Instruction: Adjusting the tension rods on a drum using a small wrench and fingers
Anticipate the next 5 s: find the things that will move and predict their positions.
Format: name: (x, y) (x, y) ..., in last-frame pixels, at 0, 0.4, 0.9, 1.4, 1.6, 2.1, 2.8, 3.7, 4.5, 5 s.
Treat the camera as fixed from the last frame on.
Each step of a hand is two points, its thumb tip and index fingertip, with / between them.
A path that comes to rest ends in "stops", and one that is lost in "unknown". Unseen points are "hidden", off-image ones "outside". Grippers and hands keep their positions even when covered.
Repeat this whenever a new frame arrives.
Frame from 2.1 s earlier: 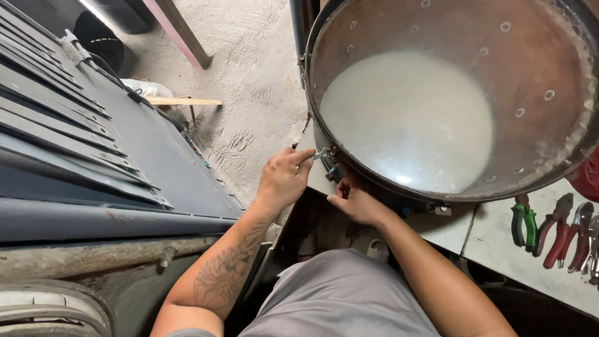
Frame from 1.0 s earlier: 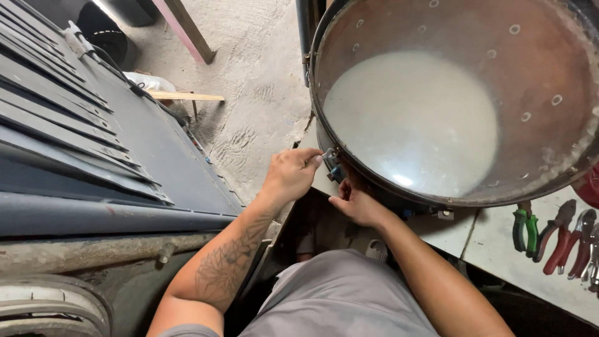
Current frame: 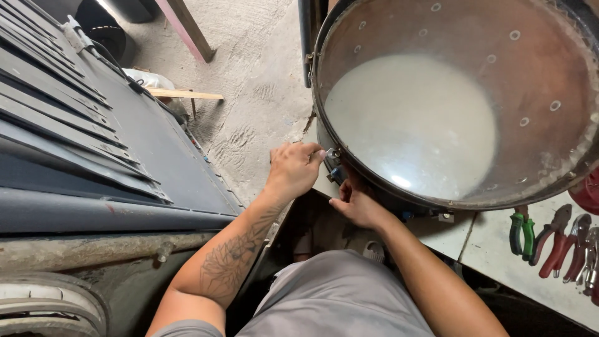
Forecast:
small silver wrench: (323, 154) (334, 190) (322, 154) (332, 197) (335, 178) (323, 166) (319, 161) stops
left hand: (323, 153)/(325, 154) (347, 167)/(345, 173) (323, 154)/(325, 153) (345, 170)/(345, 177) (340, 189)/(342, 184) (335, 163)/(337, 157) (335, 163)/(335, 156) stops
right hand: (332, 199)/(342, 197) (325, 200)/(334, 198) (332, 200)/(341, 197) (320, 199)/(330, 197) (328, 199)/(336, 194) (330, 207)/(341, 205) (332, 208)/(340, 206) (332, 207)/(341, 205) (332, 206)/(341, 205) (332, 202)/(339, 204)

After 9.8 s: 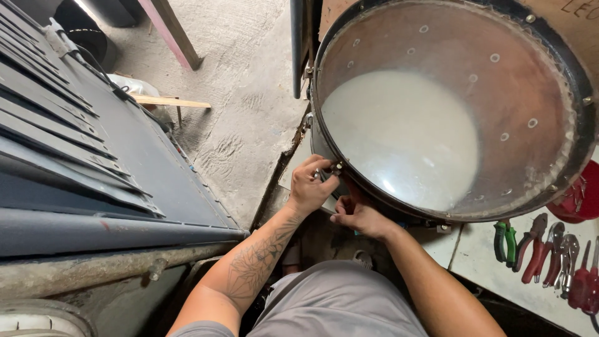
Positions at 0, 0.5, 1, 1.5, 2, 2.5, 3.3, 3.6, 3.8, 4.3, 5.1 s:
small silver wrench: (319, 175) (318, 174) (318, 174) (318, 176) (318, 175) (318, 176) (317, 175) (307, 172) (330, 176) stops
left hand: (334, 175)/(333, 172) (337, 174)/(334, 168) (335, 173)/(334, 168) (334, 175)/(332, 171) (336, 174)/(333, 171) (335, 174)/(335, 171) (336, 173)/(333, 171) (320, 173)/(319, 165) (340, 173)/(336, 161) (347, 171)/(338, 164) (344, 168)/(336, 169)

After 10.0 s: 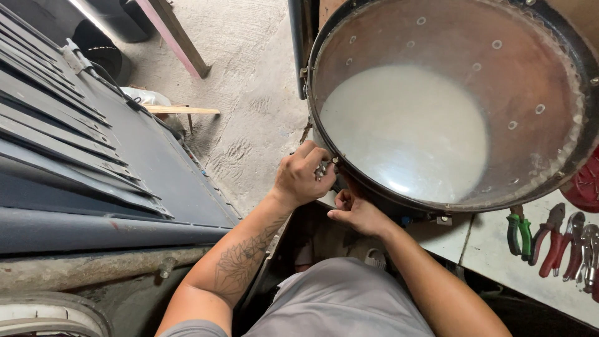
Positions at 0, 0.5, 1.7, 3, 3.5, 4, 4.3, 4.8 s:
small silver wrench: (320, 171) (322, 168) hidden (299, 175) (336, 199) (338, 183) (343, 178) (347, 176)
large drum with clear head: (450, 106) (450, 106) (440, 96) (434, 105) (432, 99) (444, 102) stops
left hand: (332, 164)/(328, 160) (336, 160)/(331, 159) (312, 117)/(316, 101) (309, 183)/(315, 160) (340, 206)/(350, 182) (340, 189)/(342, 178) (342, 182)/(343, 178) (341, 178)/(337, 185)
right hand: (330, 212)/(337, 207) (350, 234)/(353, 203) (437, 230)/(453, 214) (569, 184)/(523, 197) outside (366, 208)/(370, 200) (356, 194)/(358, 191) (355, 198)/(359, 203)

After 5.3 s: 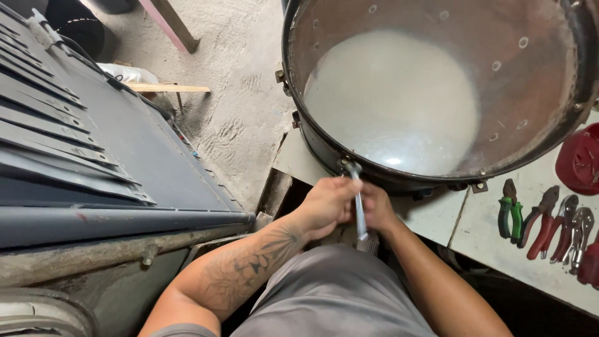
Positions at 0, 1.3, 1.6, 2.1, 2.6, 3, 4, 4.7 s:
small silver wrench: (359, 203) (333, 162) (355, 208) (328, 156) (332, 164) (333, 196) (335, 158) (327, 170)
left hand: (368, 180)/(371, 190) (333, 163)/(329, 168) (365, 193)/(361, 187) (329, 155)/(329, 154) (331, 167)/(330, 166) (347, 180)/(342, 174) (338, 158)/(325, 156) (325, 170)/(325, 166)
right hand: (345, 207)/(349, 191) (345, 192)/(349, 188) (344, 205)/(350, 192) (343, 192)/(348, 189) (343, 194)/(346, 182) (341, 193)/(346, 182) stops

